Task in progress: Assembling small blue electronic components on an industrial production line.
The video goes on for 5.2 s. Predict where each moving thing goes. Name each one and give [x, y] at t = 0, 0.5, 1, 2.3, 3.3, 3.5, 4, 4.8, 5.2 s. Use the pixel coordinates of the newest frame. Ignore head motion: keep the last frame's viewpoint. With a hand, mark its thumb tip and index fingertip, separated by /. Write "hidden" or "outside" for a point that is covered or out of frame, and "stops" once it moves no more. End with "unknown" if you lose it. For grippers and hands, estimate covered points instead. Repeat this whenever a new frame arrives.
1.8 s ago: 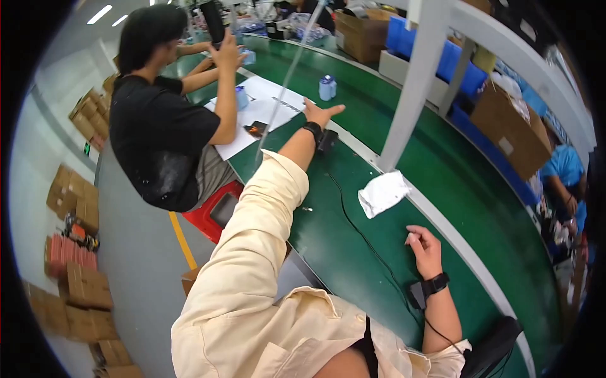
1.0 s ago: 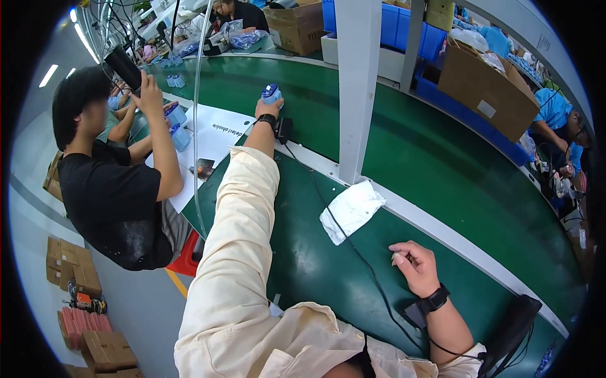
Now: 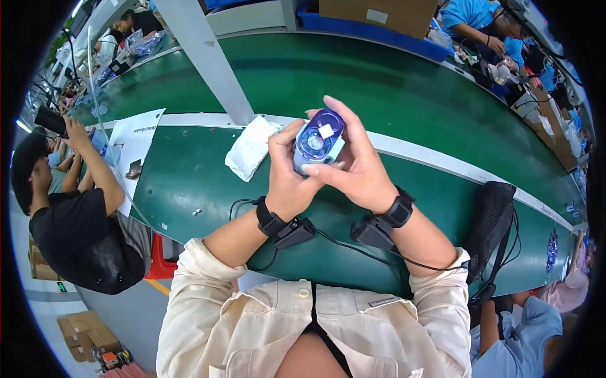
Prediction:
light blue device with purple top: [319, 142] [310, 157] [321, 175] [302, 161] [302, 161] [303, 161] stops
left hand: [335, 168]/[297, 121] [336, 197]/[297, 118] [343, 212]/[329, 133] [336, 185]/[293, 122] [332, 179]/[294, 122] [334, 179]/[295, 122] [334, 183]/[295, 123] [332, 183]/[296, 123] [330, 179]/[298, 122]
right hand: [313, 171]/[324, 101] [323, 194]/[306, 130] [345, 182]/[328, 158] [321, 174]/[317, 141] [317, 174]/[309, 141] [317, 171]/[312, 141] [319, 166]/[310, 139] [314, 169]/[312, 142] [313, 162]/[311, 143]

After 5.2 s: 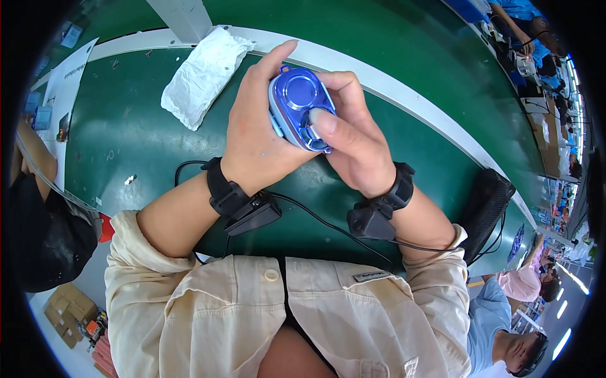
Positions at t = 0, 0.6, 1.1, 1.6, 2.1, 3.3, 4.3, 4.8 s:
light blue device with purple top: [302, 109] [301, 116] [299, 105] [295, 101] [503, 70] [566, 138] stops
left hand: [324, 132]/[290, 41] [328, 140]/[291, 49] [323, 135]/[286, 46] [324, 133]/[279, 45] [306, 130]/[278, 56] [339, 127]/[330, 68] [338, 139]/[334, 81] [338, 140]/[336, 84]
right hand: [314, 116]/[308, 77] [309, 126]/[312, 82] [323, 114]/[301, 74] [315, 124]/[300, 73] [418, 49]/[412, 30] [341, 96]/[335, 52] [341, 95]/[328, 69] unknown

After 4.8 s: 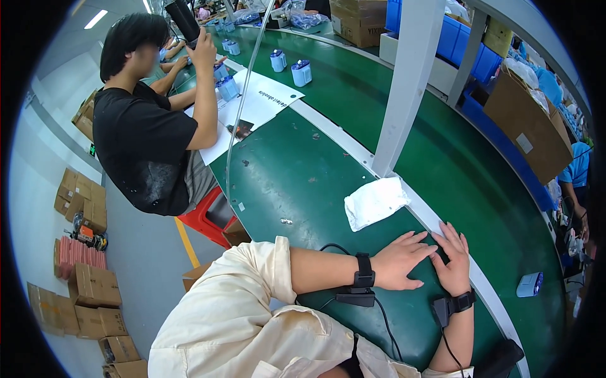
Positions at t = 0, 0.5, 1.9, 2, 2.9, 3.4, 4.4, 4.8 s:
light blue device with purple top: [301, 73] [301, 73] [313, 79] [307, 80] [435, 266] [431, 266] [429, 259] [411, 289]
left hand: [417, 283]/[434, 246] [418, 284]/[435, 246] [323, 82]/[306, 81] [317, 76]/[305, 80] [411, 261]/[435, 252] [405, 278]/[433, 253] [413, 287]/[432, 229] [376, 320]/[431, 285]

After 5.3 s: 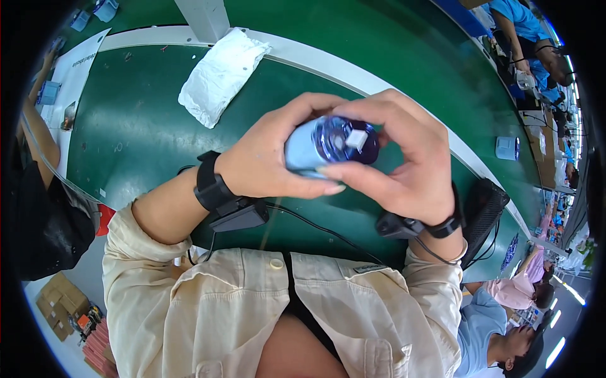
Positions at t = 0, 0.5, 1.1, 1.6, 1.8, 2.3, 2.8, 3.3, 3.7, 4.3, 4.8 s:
light blue device with purple top: [329, 146] [313, 201] [309, 211] [310, 213] [310, 210] [310, 205] [314, 192] [315, 177] [310, 168] [308, 157] [311, 156]
left hand: [330, 202]/[349, 117] [290, 255]/[335, 186] [274, 264]/[335, 191] [284, 267]/[331, 192] [291, 260]/[329, 187] [297, 253]/[317, 179] [317, 226]/[316, 158] [321, 205]/[310, 147] [325, 197]/[305, 134] [326, 183]/[305, 122] [324, 182]/[304, 123]
right hand: [339, 167]/[340, 115] [369, 180]/[349, 138] [334, 205]/[334, 182] [330, 193]/[331, 176] [327, 194]/[327, 171] [337, 218]/[329, 178] [334, 196]/[306, 154] [309, 192]/[297, 166] [323, 185]/[325, 153] [331, 172]/[338, 147] [328, 177]/[339, 154]

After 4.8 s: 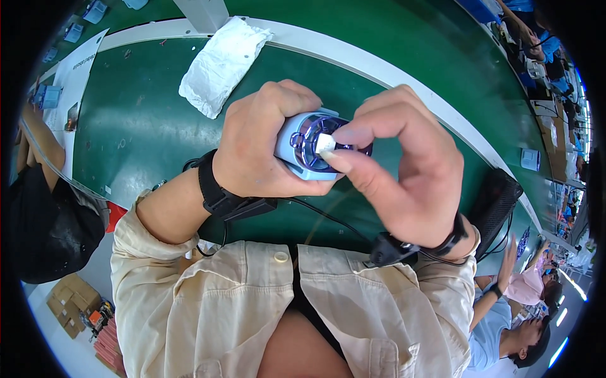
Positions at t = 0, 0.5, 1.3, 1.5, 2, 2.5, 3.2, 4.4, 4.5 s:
light blue device with purple top: [320, 146] [322, 164] [321, 162] [319, 159] [321, 147] [327, 140] [319, 139] [478, 88] [479, 91]
left hand: [335, 173]/[312, 112] [334, 196]/[321, 128] [327, 194]/[328, 127] [327, 194]/[326, 125] [327, 177]/[329, 112] [333, 164]/[319, 58] [337, 176]/[338, 58] [343, 141]/[319, 40] [344, 141]/[321, 42]
right hand: [339, 168]/[350, 144] [329, 158]/[293, 88] [332, 151]/[296, 94] [311, 172]/[293, 97] [336, 152]/[293, 83] [306, 177]/[304, 98] [341, 160]/[347, 133] [467, 89]/[482, 63] [469, 90]/[486, 64]

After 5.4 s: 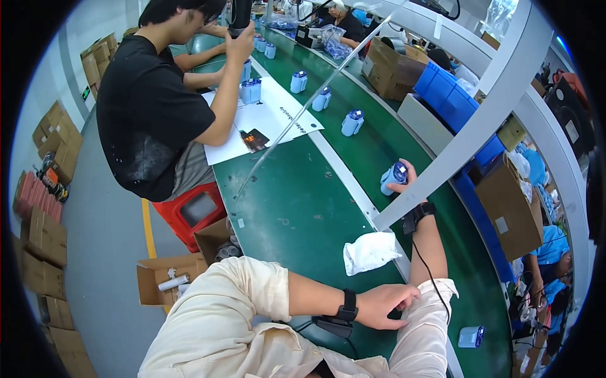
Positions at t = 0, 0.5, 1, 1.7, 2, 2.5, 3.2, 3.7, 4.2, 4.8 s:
light blue device with purple top: [395, 178] [435, 288] [406, 311] [406, 303] [406, 300] [404, 306] [404, 311] [403, 313] stops
left hand: [404, 323]/[417, 298] [405, 300]/[406, 250] [393, 332]/[407, 306] [391, 315]/[408, 283] [396, 312]/[408, 283] [395, 321]/[408, 288] [393, 325]/[412, 294] [385, 327]/[412, 297] stops
right hand: [385, 186]/[397, 159] [419, 306]/[431, 256] [418, 331]/[431, 308] [418, 306]/[422, 310] [417, 302]/[419, 307] [419, 310]/[422, 305] [416, 324]/[425, 312] [416, 329]/[427, 318] [416, 324]/[425, 315] [415, 317]/[406, 288]

